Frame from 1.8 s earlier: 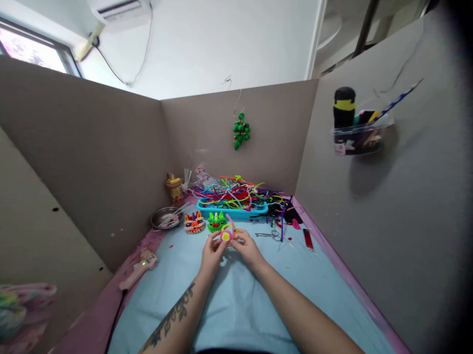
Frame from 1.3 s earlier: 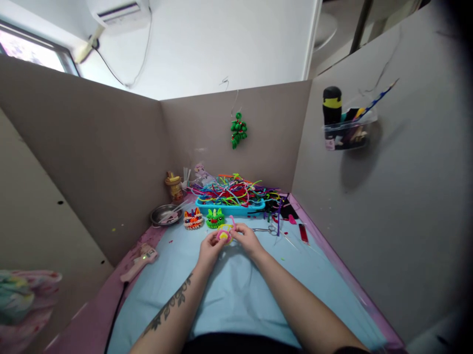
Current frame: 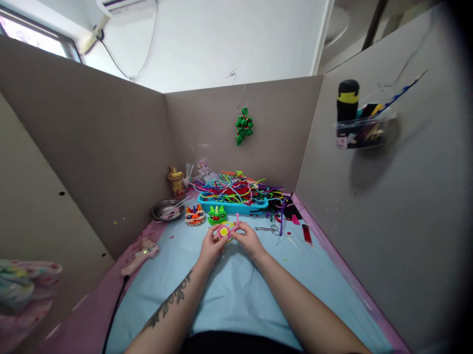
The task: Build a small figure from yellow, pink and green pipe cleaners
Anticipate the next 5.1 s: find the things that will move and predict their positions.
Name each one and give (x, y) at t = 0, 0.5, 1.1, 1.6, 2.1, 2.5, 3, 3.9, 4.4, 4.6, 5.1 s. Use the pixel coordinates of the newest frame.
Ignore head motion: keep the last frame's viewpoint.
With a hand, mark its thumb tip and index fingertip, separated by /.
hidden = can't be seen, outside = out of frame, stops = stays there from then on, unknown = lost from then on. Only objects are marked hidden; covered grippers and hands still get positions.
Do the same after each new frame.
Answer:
right hand: (231, 232)/(231, 231) (229, 233)/(232, 237) (244, 225)/(239, 220) (242, 227)/(236, 226) (242, 227)/(235, 226) (237, 231)/(232, 231) (234, 234)/(231, 233) stops

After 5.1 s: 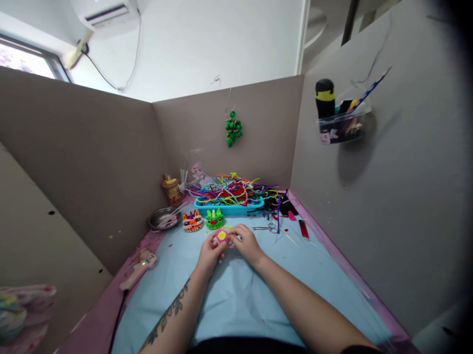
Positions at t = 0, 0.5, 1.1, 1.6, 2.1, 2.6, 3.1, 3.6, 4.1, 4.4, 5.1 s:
left hand: (227, 242)/(222, 231) (228, 243)/(224, 231) (220, 236)/(216, 230) (222, 236)/(218, 231) (222, 238)/(221, 231) (224, 239)/(223, 232) (222, 238)/(219, 230) (225, 239)/(220, 229) (223, 238)/(216, 227) stops
right hand: (229, 235)/(228, 237) (229, 235)/(229, 240) (229, 243)/(229, 243) (235, 231)/(234, 219) (227, 239)/(229, 239) (229, 238)/(230, 233) (229, 234)/(229, 237) (228, 234)/(228, 237) (225, 241)/(225, 237) (226, 238)/(226, 238) (228, 233)/(228, 234)

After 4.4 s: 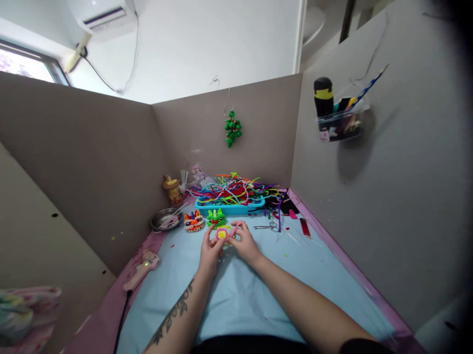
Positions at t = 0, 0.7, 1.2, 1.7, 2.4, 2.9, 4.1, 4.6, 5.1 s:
left hand: (225, 237)/(216, 225) (226, 238)/(217, 226) (227, 240)/(213, 226) (225, 239)/(213, 226) (229, 244)/(217, 228) (228, 243)/(217, 229) (223, 240)/(217, 232) (224, 241)/(219, 232) (224, 240)/(223, 235)

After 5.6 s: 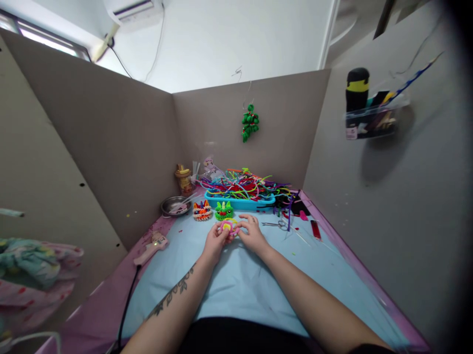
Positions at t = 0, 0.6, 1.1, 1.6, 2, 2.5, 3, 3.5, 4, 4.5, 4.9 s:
right hand: (239, 230)/(235, 229) (234, 235)/(231, 231) (235, 230)/(235, 231) (236, 230)/(233, 228) (234, 229)/(234, 229) (235, 229)/(235, 230) (236, 227)/(235, 224) (240, 227)/(235, 227) (238, 228)/(237, 228) (239, 228)/(237, 230) (240, 225)/(239, 220)

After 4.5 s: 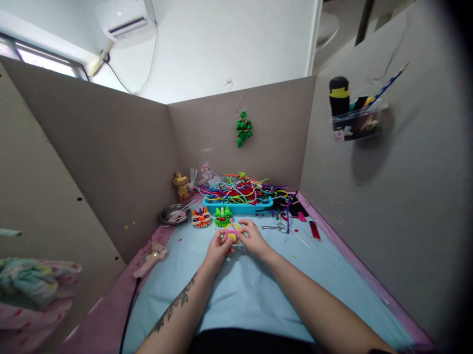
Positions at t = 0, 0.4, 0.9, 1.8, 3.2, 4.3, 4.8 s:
left hand: (233, 237)/(230, 234) (232, 236)/(229, 231) (234, 238)/(234, 232) (234, 237)/(224, 226) (232, 239)/(231, 234) (230, 237)/(232, 241) (231, 239)/(234, 242)
right hand: (238, 234)/(237, 236) (239, 230)/(238, 226) (236, 232)/(243, 240) (237, 229)/(237, 232) (236, 233)/(233, 233) (234, 237)/(234, 239) (235, 237)/(236, 238)

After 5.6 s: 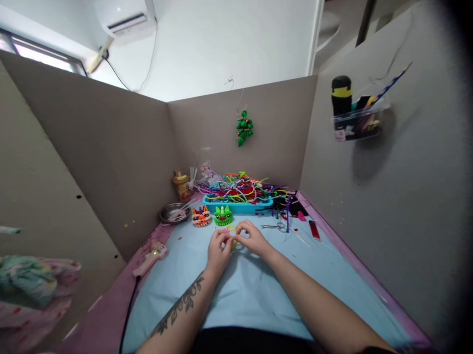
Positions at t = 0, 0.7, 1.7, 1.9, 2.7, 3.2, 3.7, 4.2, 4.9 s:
left hand: (232, 238)/(234, 242) (232, 238)/(234, 242) (231, 237)/(233, 240) (231, 237)/(232, 241) (231, 238)/(232, 241) (226, 234)/(226, 231) (227, 232)/(222, 224) (224, 231)/(220, 222) (228, 233)/(226, 226)
right hand: (235, 236)/(237, 235) (238, 236)/(233, 238) (238, 234)/(234, 235) (239, 233)/(236, 236) (236, 233)/(234, 231) (245, 223)/(247, 225) (241, 226)/(240, 224) (232, 238)/(231, 236) (237, 235)/(234, 236)

